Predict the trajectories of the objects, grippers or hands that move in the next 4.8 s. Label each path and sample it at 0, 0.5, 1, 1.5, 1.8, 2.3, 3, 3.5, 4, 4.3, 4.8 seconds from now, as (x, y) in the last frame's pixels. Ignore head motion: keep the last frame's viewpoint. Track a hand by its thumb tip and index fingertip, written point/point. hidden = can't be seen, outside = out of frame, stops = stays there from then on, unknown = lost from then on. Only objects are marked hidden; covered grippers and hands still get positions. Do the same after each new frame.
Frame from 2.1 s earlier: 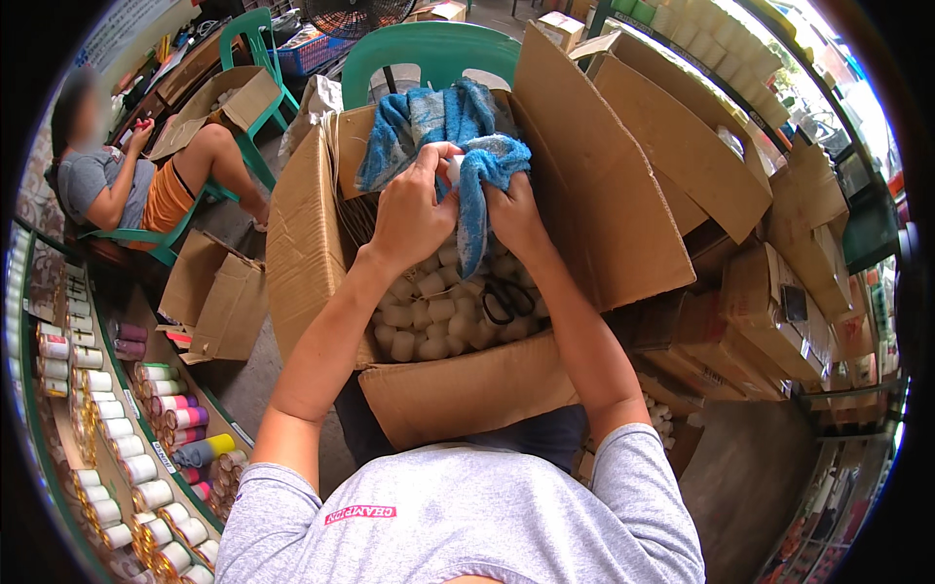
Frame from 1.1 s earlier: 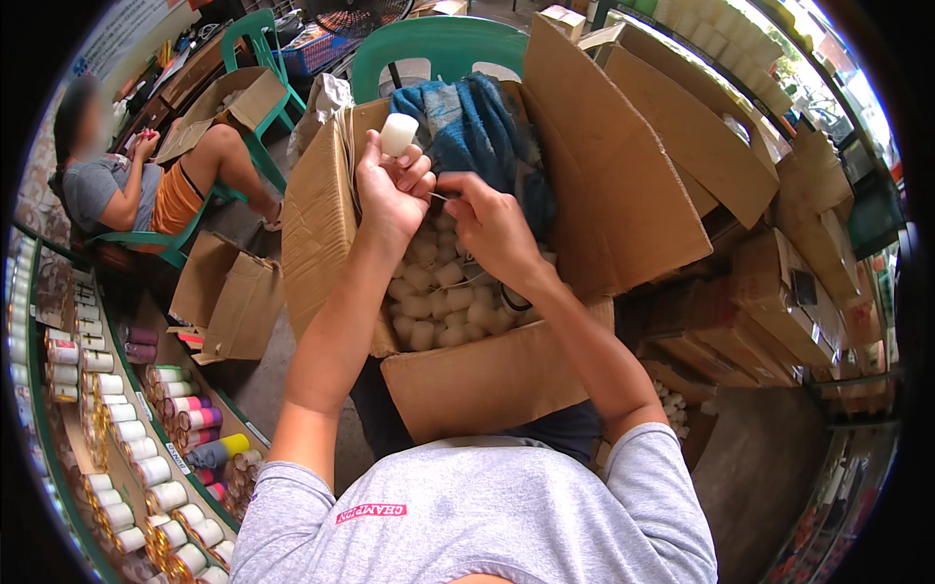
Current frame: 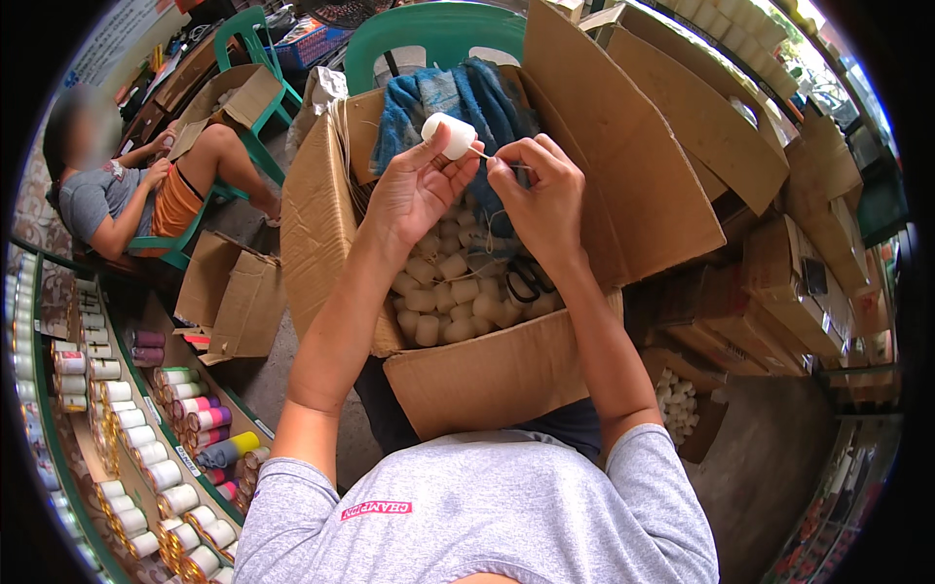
small white candle: (449, 136) (454, 138) (458, 136) (448, 149) (455, 171) (444, 187) (452, 190) (448, 190) (450, 179) (451, 185) (451, 189)
left hand: (441, 124)/(455, 130) (455, 135)/(460, 128) (462, 135)/(453, 120) (441, 136)/(448, 126) (457, 147)/(468, 153) (450, 154)/(458, 166) (458, 153)/(467, 163) (448, 155)/(459, 160) (460, 154)/(462, 154) stops
right hand: (495, 165)/(503, 161) (488, 165)/(496, 162) (496, 160)/(495, 151) (477, 167)/(473, 137) (484, 152)/(483, 148) (474, 170)/(483, 168) (481, 171)/(488, 169) (478, 178)/(483, 174) (476, 162)/(482, 156) (470, 154)/(475, 152) (471, 156)/(472, 158)

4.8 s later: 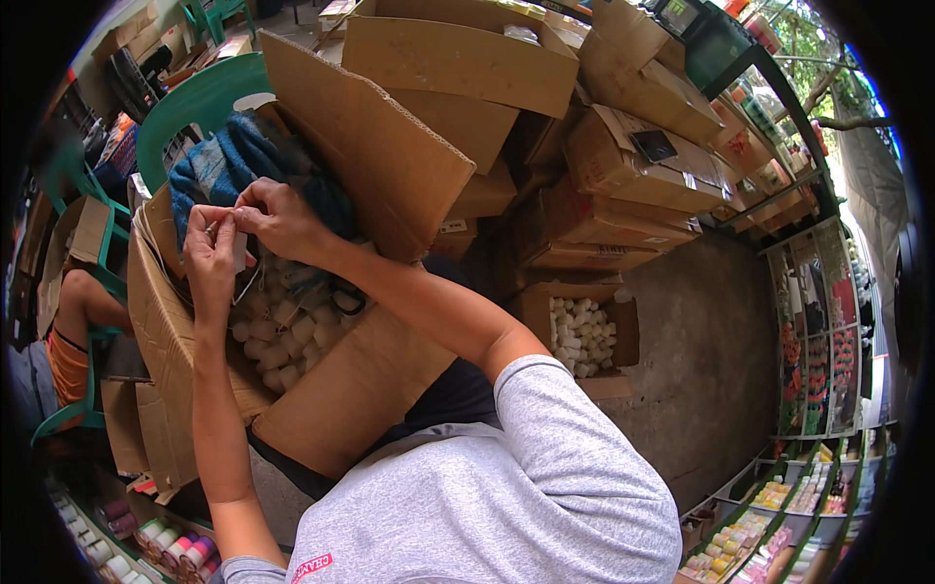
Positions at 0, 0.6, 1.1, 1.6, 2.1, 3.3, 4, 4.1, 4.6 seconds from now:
small white candle: (235, 248) (220, 243) (247, 240) (232, 235) (224, 206) (176, 212) (193, 216) (192, 220) (197, 246)
scissors with dark blue handles: (343, 298) (343, 298) (343, 298) (343, 298) (343, 298) (293, 237) (242, 186) (220, 162) (239, 168)
left hand: (230, 212)/(230, 214) (230, 215)/(227, 216) (231, 208)/(240, 214) (241, 208)/(240, 209) (192, 206)/(216, 178) (169, 217)/(171, 206) (182, 220)/(186, 205) (180, 220)/(184, 208) (188, 241)/(190, 236)
right hand: (238, 211)/(242, 212) (239, 212)/(243, 209) (248, 211)/(250, 208) (249, 212)/(254, 208) (236, 234)/(246, 229) (294, 257)/(301, 260) (227, 225)/(226, 210) (208, 197)/(214, 183) (231, 178)/(243, 163)

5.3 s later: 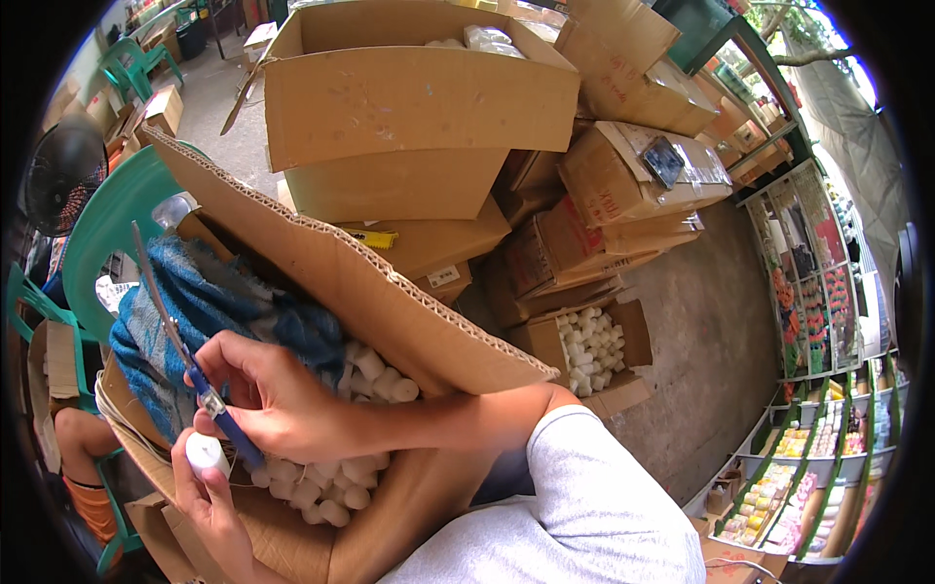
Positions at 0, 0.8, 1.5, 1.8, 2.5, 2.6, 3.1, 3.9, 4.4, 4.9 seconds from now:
small white candle: (206, 456) (218, 486) (258, 520) (189, 515) (183, 479) (180, 488) (328, 463) hidden hidden hidden
scissors with dark blue handles: (207, 394) (251, 454) (337, 499) (304, 481) (275, 538) (274, 525) (303, 497) (349, 451) (349, 451) hidden
left hand: (203, 468)/(194, 431) (237, 499)/(210, 462) (272, 523)/(241, 492) (192, 536)/(183, 483) (190, 505)/(180, 470) (185, 512)/(181, 482) (354, 487)/(309, 456) (270, 445)/(266, 434) (300, 440)/(289, 428) (183, 420)/(198, 395)
right hand: (207, 424)/(205, 386) (235, 518)/(201, 476) (300, 560)/(267, 535) (301, 534)/(279, 513) (246, 532)/(279, 551) (252, 522)/(284, 527) (321, 458)/(285, 423) (553, 356)/(548, 353) (294, 311)/(296, 295) (278, 309)/(252, 314)

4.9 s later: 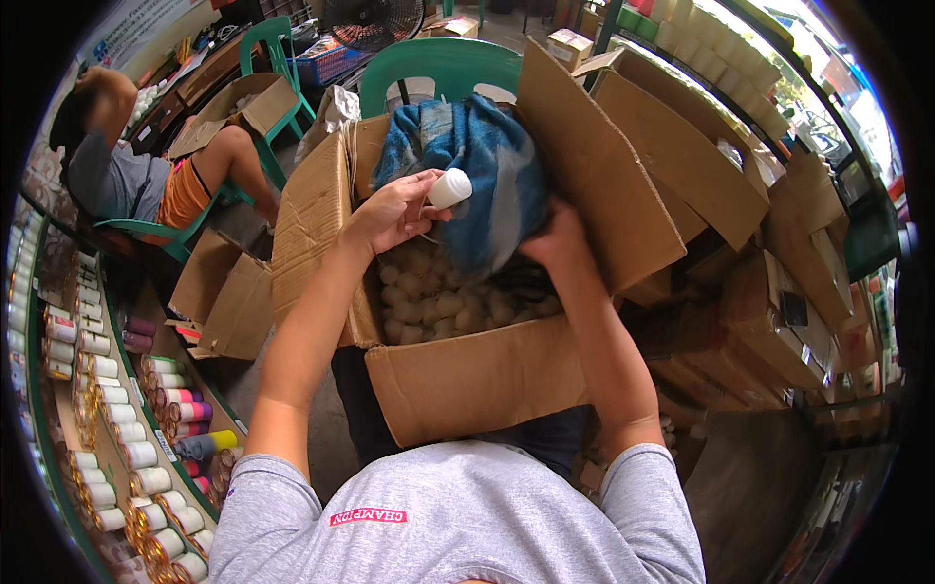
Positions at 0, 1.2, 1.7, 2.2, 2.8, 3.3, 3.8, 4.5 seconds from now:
blue patterned towel: (470, 168) (463, 165) (461, 159) (470, 163) (467, 165) (466, 167) (478, 175) (457, 150)
small white candle: (450, 188) (473, 199) (467, 182) (444, 175) (466, 194) (484, 209) (466, 186) (391, 181)
left hand: (432, 174)/(451, 176) (478, 202)/(469, 191) (440, 168)/(458, 171) (424, 164)/(454, 176) (478, 221)/(476, 189) (496, 234)/(499, 188) (474, 210)/(478, 170) (387, 165)/(411, 167)
right hand: (536, 187)/(515, 179) (495, 181)/(493, 173) (500, 176)/(479, 175) (533, 176)/(519, 167) (489, 191)/(486, 183) (501, 191)/(487, 190) (478, 193)/(479, 176) (453, 201)/(458, 181)

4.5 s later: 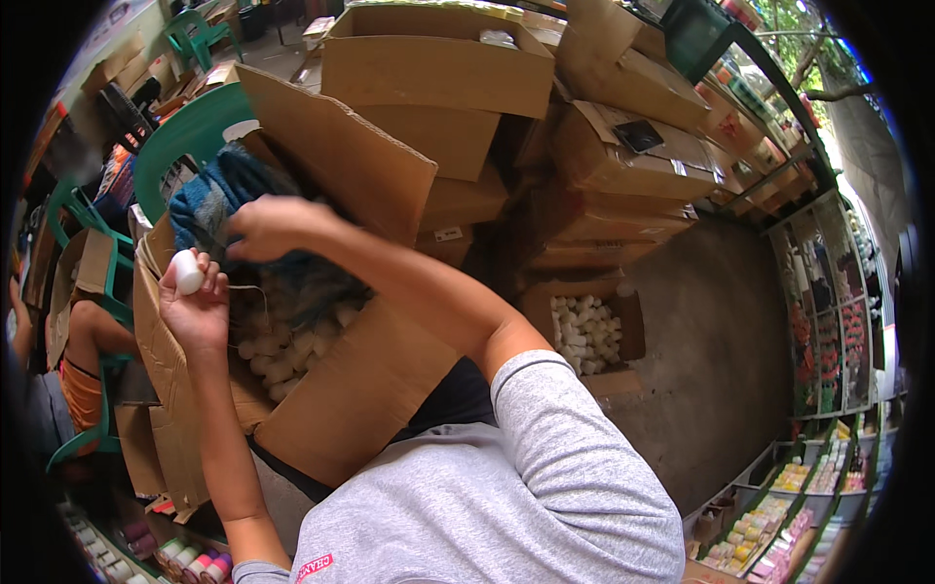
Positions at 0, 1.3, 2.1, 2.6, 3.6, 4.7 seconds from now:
small white candle: (186, 272) (222, 250) (229, 249) (229, 247) (242, 261) (235, 275)
left hand: (175, 261)/(194, 248) (198, 252)/(223, 235) (205, 243)/(229, 243) (209, 244)/(220, 243) (259, 266)/(242, 244) (246, 257)/(243, 253)
right hand: (243, 252)/(241, 230) (257, 254)/(261, 244) (255, 246)/(260, 242) (255, 246)/(250, 240) (259, 196)/(269, 197) (247, 246)/(252, 248)

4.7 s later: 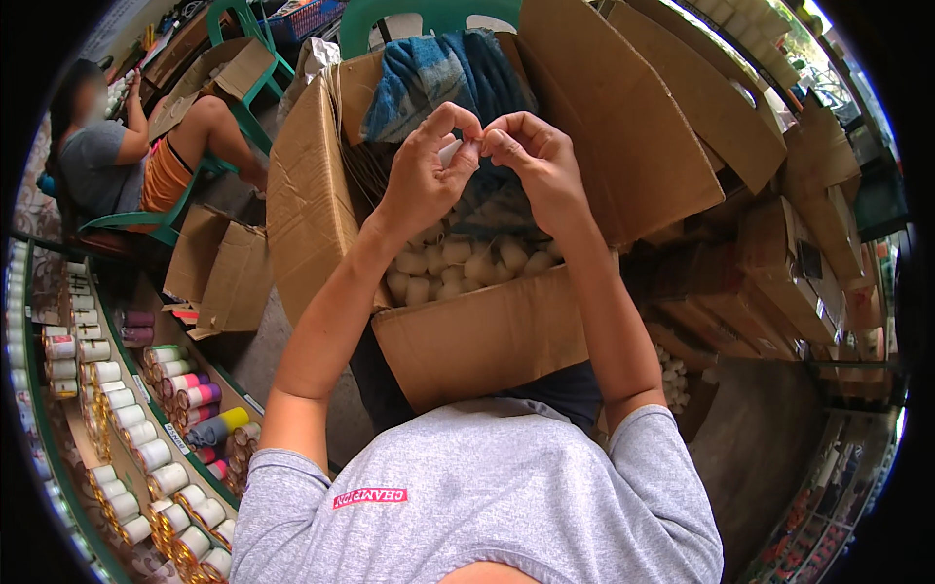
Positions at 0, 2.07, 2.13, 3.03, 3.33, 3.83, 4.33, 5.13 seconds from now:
scissors with dark blue handles: hidden hidden hidden hidden hidden hidden (594, 133) (591, 174)
small white candle: (453, 152) (472, 164) (473, 162) (399, 83) (431, 103) (452, 111) (460, 170) (461, 191)
left hand: (476, 143)/(477, 137) (485, 128)/(489, 126) (487, 131)/(489, 130) (384, 85)/(419, 71) (435, 93)/(452, 92) (459, 117)/(467, 95) (468, 178)/(471, 161) (468, 202)/(468, 179)
right hand: (488, 134)/(488, 138) (492, 140)/(497, 138) (490, 140)/(496, 139) (518, 179)/(532, 163) (506, 170)/(511, 168) (521, 227)/(522, 213) (558, 146)/(558, 119) (544, 183)/(558, 162)

